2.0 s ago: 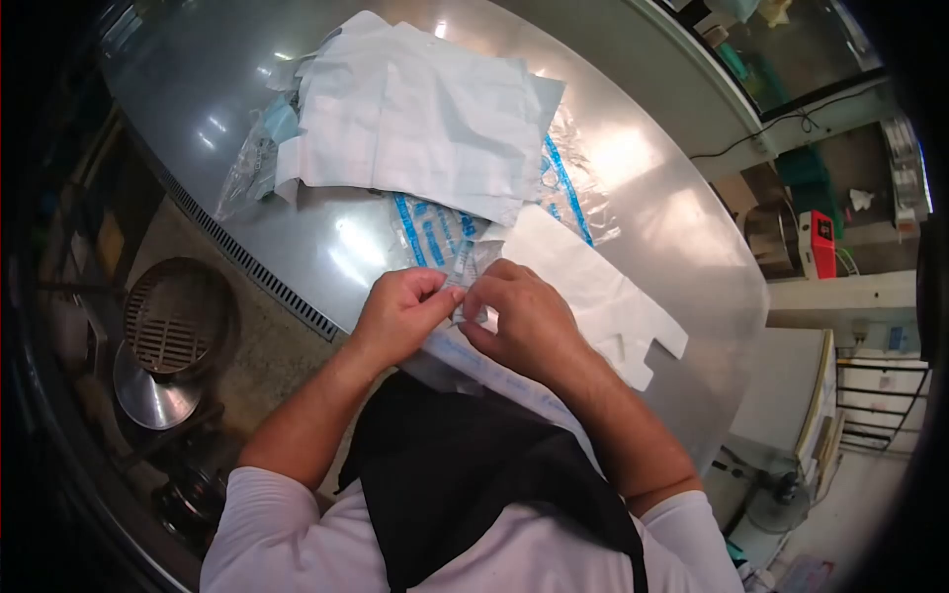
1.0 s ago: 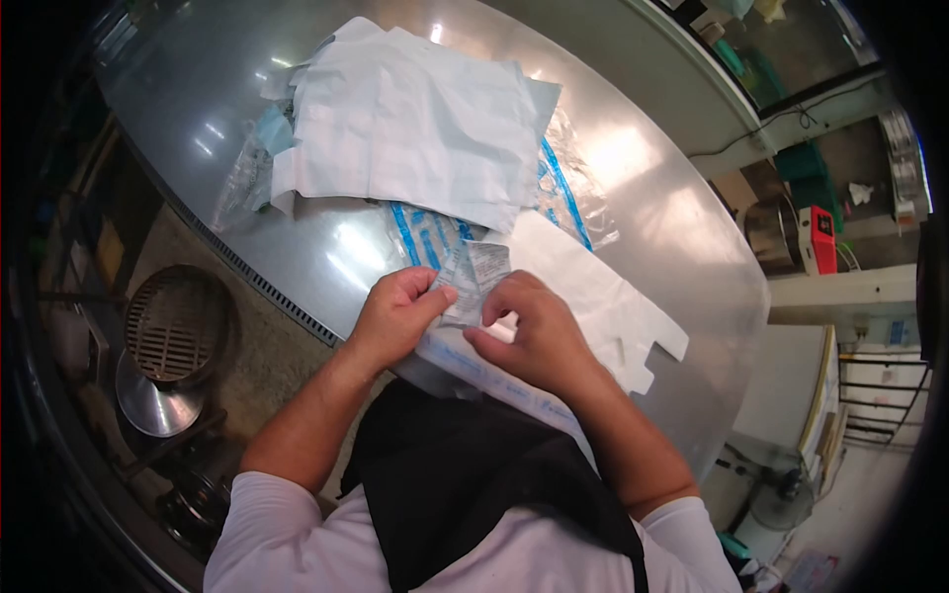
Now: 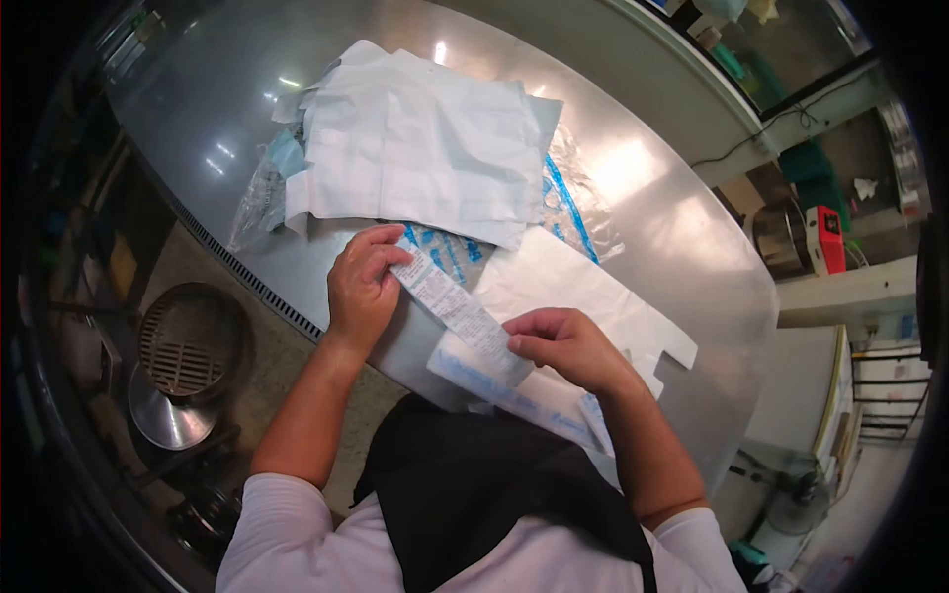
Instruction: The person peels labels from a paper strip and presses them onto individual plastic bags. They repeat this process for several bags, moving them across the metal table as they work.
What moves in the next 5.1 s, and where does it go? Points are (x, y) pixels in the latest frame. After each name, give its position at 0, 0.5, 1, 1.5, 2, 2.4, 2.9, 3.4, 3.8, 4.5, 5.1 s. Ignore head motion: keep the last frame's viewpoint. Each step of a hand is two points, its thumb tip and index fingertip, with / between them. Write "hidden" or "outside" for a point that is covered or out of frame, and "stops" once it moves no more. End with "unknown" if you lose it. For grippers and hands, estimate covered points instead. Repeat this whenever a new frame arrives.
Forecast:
long label strip with blue backing: (460, 310) (449, 299) (452, 303) (443, 303) (448, 300) (444, 297) (448, 296) (445, 295) (408, 266) (406, 275) (406, 275)
small printed label: hidden hidden hidden hidden hidden (481, 349) (482, 354) (486, 356) (534, 304) (523, 314) (534, 316)
left hand: (389, 267)/(401, 257) (414, 329)/(421, 325) (477, 369)/(475, 357) (449, 317)/(462, 322) (461, 335)/(473, 338) (465, 331)/(471, 342) (470, 330)/(472, 360) (461, 323)/(469, 345) (346, 230)/(368, 240) (341, 280)/(383, 286) (419, 330)/(436, 322)
right hand: (510, 340)/(504, 335) (488, 316)/(485, 323) (478, 292)/(462, 300) (482, 364)/(476, 351) (493, 353)/(489, 340) (500, 354)/(494, 329) (502, 359)/(505, 351) (508, 366)/(511, 362) (537, 310)/(541, 316) (537, 324)/(531, 327) (546, 314)/(539, 328)

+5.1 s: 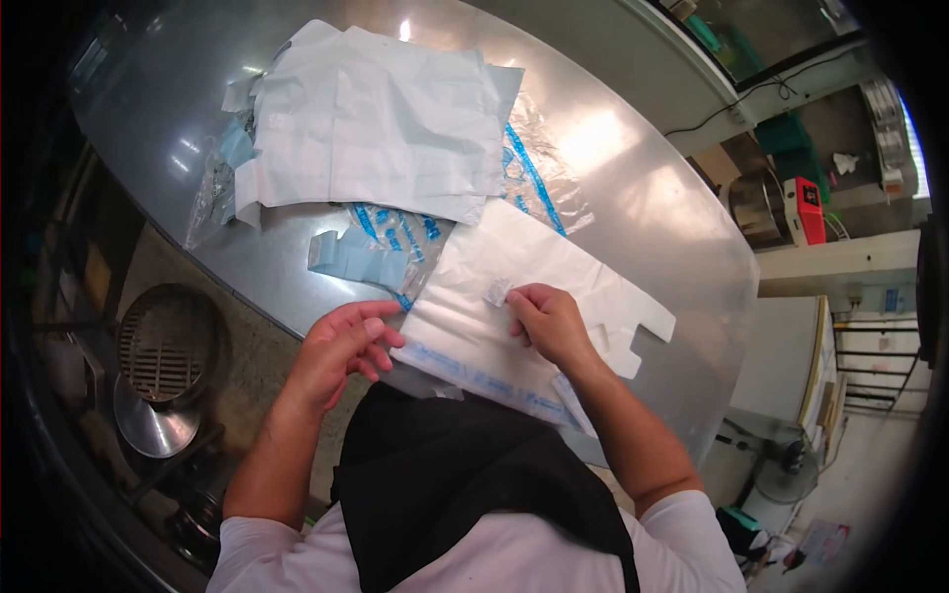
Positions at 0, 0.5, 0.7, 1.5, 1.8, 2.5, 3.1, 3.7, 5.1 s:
white plastic bag with blue print: (509, 323) (509, 323) (509, 323) (509, 323) (538, 320) (544, 361) (646, 340) (666, 367) (703, 345)
small printed label: (498, 294) (498, 290) (499, 290) (497, 296) (497, 296) (544, 315) (603, 339) (653, 344) (682, 343)
left hand: (373, 318)/(393, 306) (387, 327)/(399, 309) (454, 364)/(452, 325) (445, 325)/(441, 288) (434, 327)/(430, 297) (449, 316)/(432, 279) (533, 293)/(526, 294) (633, 311)/(631, 304) (674, 344)/(684, 329)
right hand: (511, 292)/(505, 306) (516, 300)/(528, 310) (504, 287)/(526, 292) (554, 288)/(569, 276) (540, 324)/(547, 305) (591, 363)/(598, 355) (690, 362)/(700, 361) (705, 381)/(711, 355) (688, 362)/(688, 343)

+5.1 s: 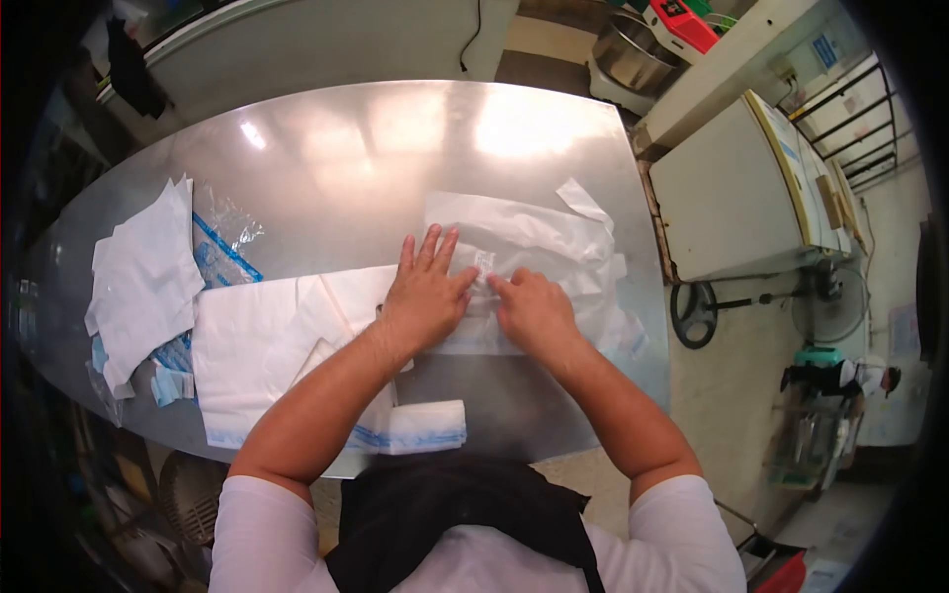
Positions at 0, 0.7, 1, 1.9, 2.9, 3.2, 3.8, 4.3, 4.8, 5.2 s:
long label strip with blue backing: (173, 384) (173, 384) (173, 384) (173, 384) (170, 383) (169, 384) (151, 408) (151, 391) stops
small printed label: (485, 282) (481, 263) (481, 263) hidden hidden hidden hidden hidden hidden hidden
left hand: (463, 294)/(473, 264) (470, 309)/(476, 269) (471, 312)/(477, 270) (422, 342)/(419, 291) (158, 403)/(139, 377) (159, 397)/(146, 384) (114, 401)/(127, 405) (118, 396)/(126, 393) (122, 388)/(134, 392) (125, 383)/(138, 387)
right hand: (509, 300)/(494, 277) (516, 278)/(497, 260) (504, 266)/(486, 247) (488, 290)/(478, 262) (156, 395)/(154, 375) (158, 409)/(154, 392) (132, 409)/(143, 398) (143, 415)/(146, 402) (131, 403)/(122, 393) (133, 399)/(126, 395)

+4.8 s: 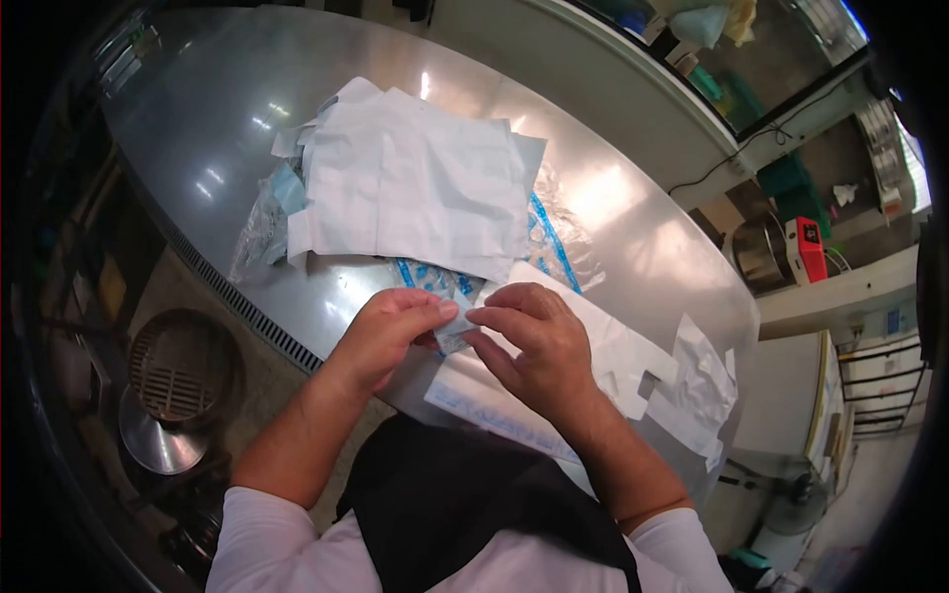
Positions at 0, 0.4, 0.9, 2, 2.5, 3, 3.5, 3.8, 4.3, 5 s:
long label strip with blue backing: (457, 322) (459, 322) (460, 312) (393, 324) stops
white plastic bag with blue print: (602, 357) (602, 357) (602, 357) (602, 357) (602, 357) (602, 357) (602, 357) (602, 357) (546, 349) (763, 403)
small printed label: (454, 337) (458, 333) (459, 315) (510, 336) (521, 337) (513, 339) (513, 339) (513, 339) (543, 348) (785, 401)
left hand: (448, 300)/(455, 314) (455, 297)/(460, 312) (453, 284)/(456, 303) (469, 369)/(483, 335) (495, 375)/(513, 331) (495, 371)/(509, 327) (489, 391)/(504, 342) (483, 392)/(491, 342) (503, 360)/(495, 308) (750, 402)/(749, 393)
right hand: (474, 334)/(478, 315) (481, 331)/(485, 322) (482, 334)/(477, 324) (524, 351)/(515, 344) (528, 354)/(531, 319) (514, 381)/(526, 344) (519, 355)/(520, 327) (549, 344)/(556, 322) (582, 376)/(588, 369) (821, 410)/(826, 407)

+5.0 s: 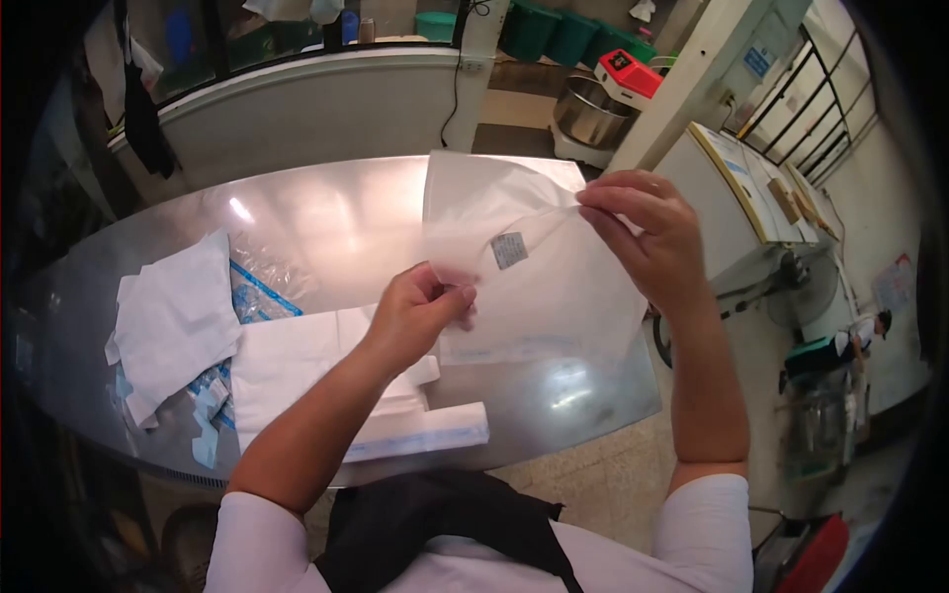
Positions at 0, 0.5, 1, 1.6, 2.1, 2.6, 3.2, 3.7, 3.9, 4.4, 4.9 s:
long label strip with blue backing: (209, 418) (209, 418) (215, 411) (218, 403) (224, 407) (237, 418) (258, 429) (257, 429) (250, 428) (263, 397) (251, 405)
white plastic bag with blue print: (526, 267) (511, 296) (530, 298) stops
left hand: (470, 289)/(473, 278) (468, 318)/(451, 286) (203, 439)/(189, 430) (199, 450)/(192, 442) (170, 398)/(186, 395) (177, 398)/(183, 396) (200, 413)/(210, 395) (198, 408)/(198, 389) (185, 429)/(179, 418) (231, 492)/(232, 489) (198, 351)/(228, 352)
right hand: (586, 208)/(587, 196) (526, 302)/(531, 276) (329, 345)/(323, 329) (189, 391)/(192, 411) (188, 412)/(190, 404) (215, 433)/(212, 415) (253, 453)/(251, 450) (258, 451)/(258, 449) (241, 403)/(231, 399) (249, 372)/(232, 367) (229, 468)/(212, 464)

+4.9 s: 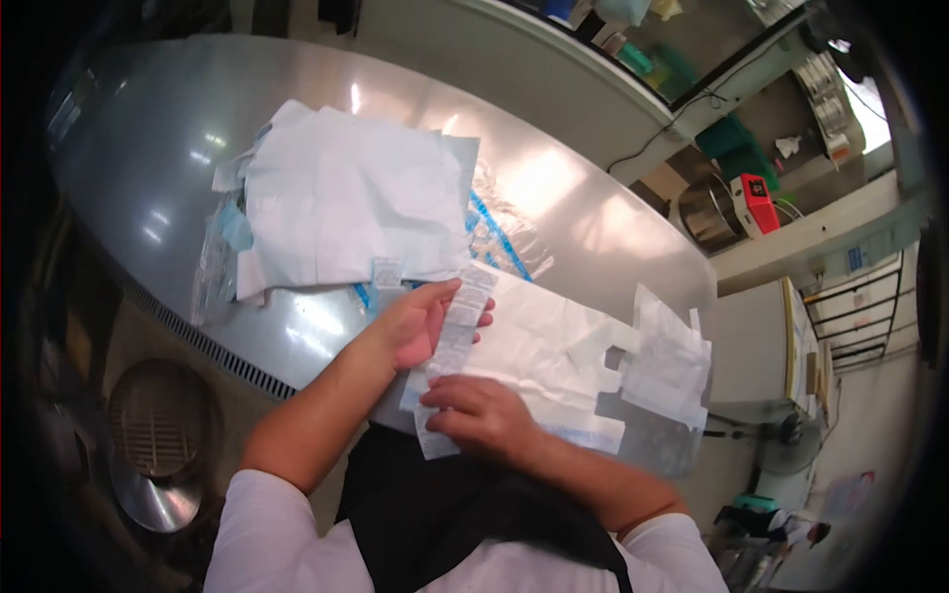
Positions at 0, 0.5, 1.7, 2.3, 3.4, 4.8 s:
long label strip with blue backing: (454, 348) (477, 337) (473, 369) (473, 362) (478, 363) (488, 337)
left hand: (453, 270)/(485, 291) (476, 319)/(492, 294) (474, 310)/(474, 328) (480, 308)/(478, 326) (473, 289)/(486, 312) (490, 299)/(495, 300)
right hand: (450, 426)/(435, 419) (530, 308)/(511, 311) (497, 334)/(500, 329) (501, 331)/(503, 323) (501, 323)/(498, 313) (507, 330)/(508, 307)

